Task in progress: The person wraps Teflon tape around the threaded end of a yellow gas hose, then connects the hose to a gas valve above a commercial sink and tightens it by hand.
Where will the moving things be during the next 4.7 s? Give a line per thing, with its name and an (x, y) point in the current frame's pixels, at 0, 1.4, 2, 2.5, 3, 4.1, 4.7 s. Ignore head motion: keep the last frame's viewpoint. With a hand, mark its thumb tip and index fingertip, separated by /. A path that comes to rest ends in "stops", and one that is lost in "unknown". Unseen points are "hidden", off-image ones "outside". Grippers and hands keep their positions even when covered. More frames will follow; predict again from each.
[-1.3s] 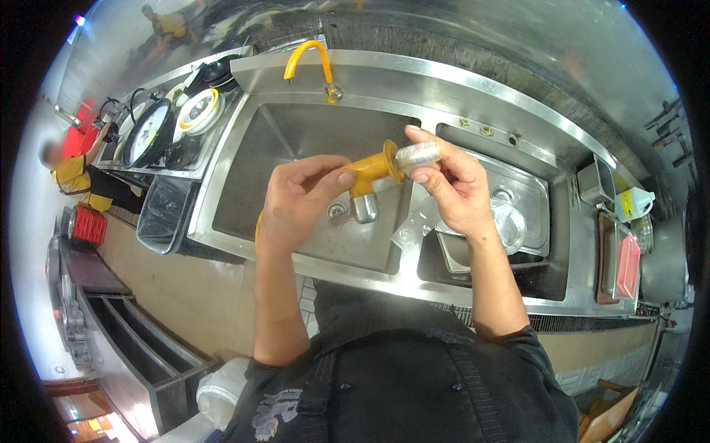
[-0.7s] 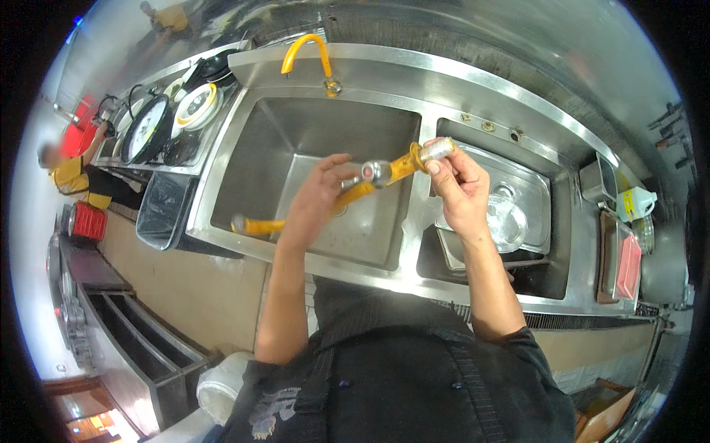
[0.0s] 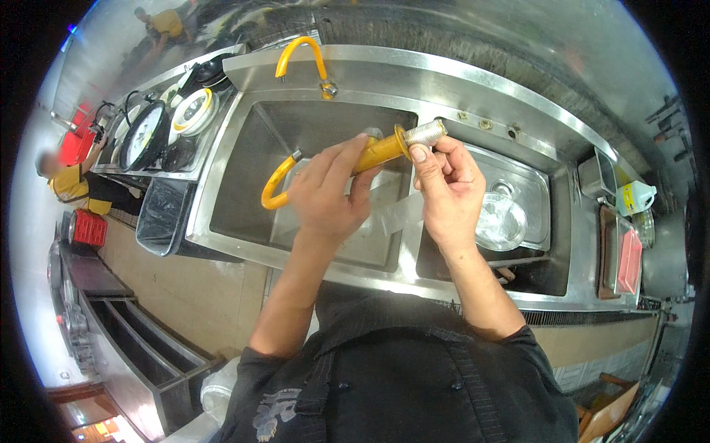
yellow gooseneck faucet: (372, 155) (387, 177) (373, 203) (386, 161) (374, 150) (388, 176) (386, 167)
clear sealing tape strip: (408, 208) (426, 148) (422, 179) (420, 144) (407, 150) (425, 155) (417, 149)
left hand: (370, 164)/(365, 136) (391, 191)/(372, 167) (370, 184)/(365, 173) (384, 172)/(380, 148) (367, 163)/(367, 138) (393, 199)/(377, 159) (381, 181)/(378, 156)
right hand: (414, 150)/(416, 139) (408, 155)/(424, 166) (410, 191)/(408, 171) (409, 153)/(414, 166) (411, 164)/(420, 175) (413, 164)/(415, 151) (407, 153)/(412, 154)

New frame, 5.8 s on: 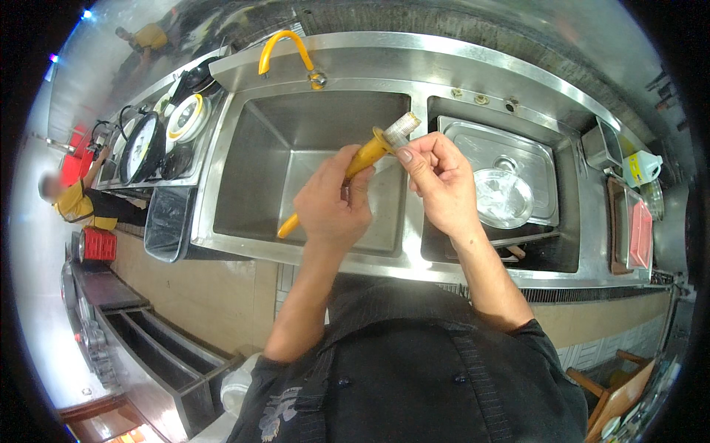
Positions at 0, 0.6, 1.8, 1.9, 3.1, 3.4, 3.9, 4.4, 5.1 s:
yellow gooseneck faucet: (364, 158) (371, 154) (353, 159) (356, 160) (380, 161) (368, 166) (373, 187) (383, 186) (393, 188)
clear sealing tape strip: (397, 138) (406, 137) (398, 146) (401, 149) (405, 143) (397, 148) (395, 176) (413, 176) (429, 160)
left hand: (370, 169)/(357, 150) (382, 176)/(375, 133) (358, 168)/(336, 145) (359, 171)/(336, 147) (385, 170)/(387, 138) (378, 171)/(377, 143) (370, 198)/(374, 178) (394, 206)/(390, 171) (394, 192)/(394, 161)
right hand: (401, 152)/(403, 157) (393, 148)/(391, 130) (408, 162)/(413, 162) (411, 167)/(416, 166) (401, 160)/(398, 142) (399, 168)/(396, 161) (396, 188)/(386, 165) (405, 189)/(411, 168) (407, 164)/(421, 169)

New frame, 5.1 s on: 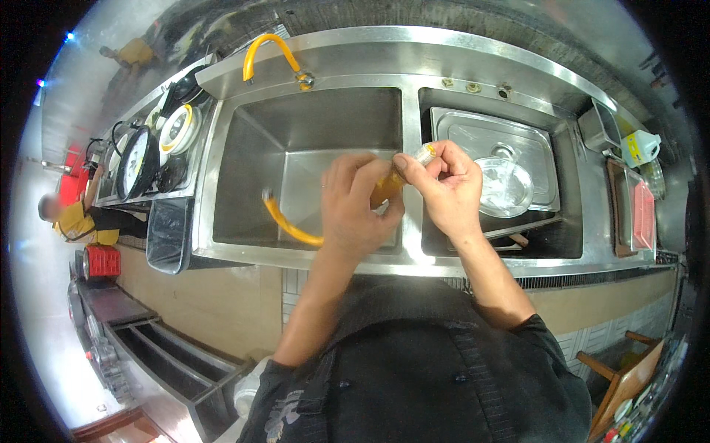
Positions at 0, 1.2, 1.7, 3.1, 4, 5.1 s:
yellow gooseneck faucet: (386, 188) (358, 189) (345, 200) (357, 186) (353, 189) (384, 185)
clear sealing tape strip: (422, 156) (370, 159) (360, 172) (365, 126) (356, 146) hidden
clear sealing tape strip: hidden hidden (490, 167) (460, 177) (472, 161) (405, 162)
left hand: (388, 191)/(385, 160) (368, 192)/(360, 165) (355, 201)/(344, 175) (363, 152)/(357, 134) (358, 168)/(350, 153) (399, 188)/(390, 165)
right hand: (399, 162)/(414, 166) (455, 163)/(454, 160) (485, 168)/(486, 165) (510, 133)/(503, 128) (575, 160)/(571, 154) (412, 175)/(408, 173)

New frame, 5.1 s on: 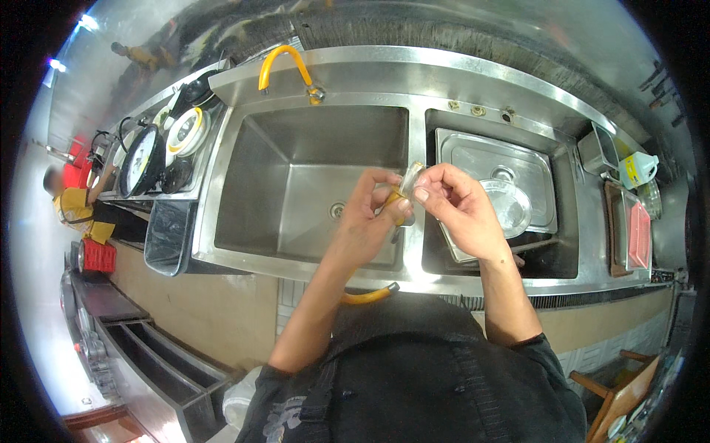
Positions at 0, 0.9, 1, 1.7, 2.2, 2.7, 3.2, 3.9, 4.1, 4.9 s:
yellow gooseneck faucet: (393, 202) (409, 211) (410, 212) (419, 212) (418, 214) (396, 203) (391, 238) (411, 233) (429, 221) (400, 226)
clear sealing tape strip: (414, 181) (431, 183) (433, 183) (442, 185) (446, 193) (433, 201) (423, 231) (440, 232) (447, 217) (426, 212)
left hand: (406, 205)/(398, 183) (425, 211)/(413, 191) (426, 212)/(414, 191) (425, 215)/(421, 192) (428, 219)/(425, 189) (418, 209)/(410, 186) (395, 268)/(408, 232) (414, 245)/(423, 203) (427, 232)/(421, 192) (404, 232)/(402, 201)
right hand: (420, 193)/(417, 191) (423, 191)/(434, 199) (425, 190)/(435, 197) (429, 186)/(435, 194) (429, 192)/(441, 199) (440, 208)/(446, 208) (431, 226)/(419, 201) (445, 237)/(426, 222) (451, 228)/(438, 205) (438, 218)/(435, 204)

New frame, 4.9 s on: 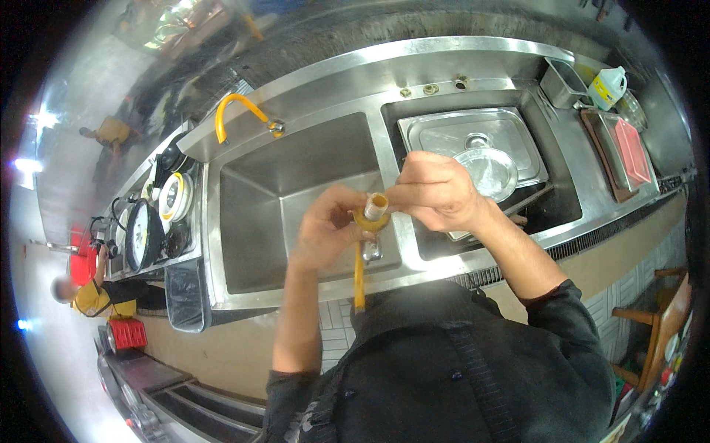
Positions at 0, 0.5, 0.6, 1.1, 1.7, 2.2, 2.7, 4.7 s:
yellow gooseneck faucet: (368, 227) (356, 279) (358, 290) (372, 282) (368, 207) (363, 209) (359, 211) (345, 185)
clear sealing tape strip: (384, 207) (369, 261) (372, 276) (387, 263) (397, 168) (425, 239) (421, 235) (365, 156)
left hand: (373, 232)/(363, 204) (356, 283)/(369, 245) (360, 294)/(381, 258) (368, 278)/(398, 249) (381, 205)/(359, 177) (380, 211)/(364, 175) (379, 218)/(364, 178) (364, 191)/(339, 183)
right hand: (399, 209)/(387, 197) (385, 256)/(356, 249) (386, 272)/(356, 267) (398, 273)/(377, 259) (385, 181)/(382, 171) (384, 181)/(381, 167) (385, 200)/(382, 180) (356, 160)/(356, 151)

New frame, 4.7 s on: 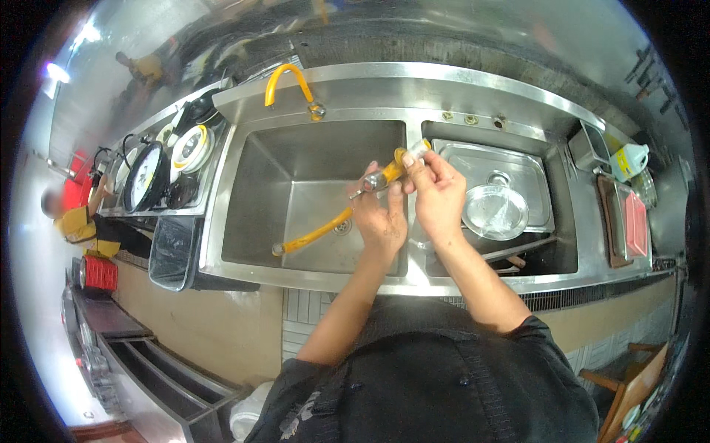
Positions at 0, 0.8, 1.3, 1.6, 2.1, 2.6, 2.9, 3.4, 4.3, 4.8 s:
yellow gooseneck faucet: (386, 176) (346, 171) (317, 172) (311, 176) (298, 178) (294, 159) (232, 153) (221, 169) (240, 171) (246, 176)
clear sealing tape strip: (416, 154) (403, 169) (389, 175) (384, 180) (392, 180) (363, 168) (319, 148) (305, 162) (295, 158) (298, 157)
left hand: (400, 187)/(379, 173) (383, 173)/(340, 170) (351, 162)/(321, 174) (334, 160)/(322, 177) (317, 158)/(305, 179) (333, 150)/(288, 162) (272, 141)/(228, 158) (258, 151)/(221, 172) (275, 150)/(238, 170) (275, 151)/(249, 181)
right hand: (408, 155)/(407, 148) (409, 184)/(415, 180) (411, 212)/(416, 195) (413, 217)/(416, 199) (444, 215)/(448, 198) (358, 184)/(371, 159) (362, 177)/(352, 171) (337, 162)/(339, 138) (306, 146)/(307, 141) (313, 156)/(314, 159)

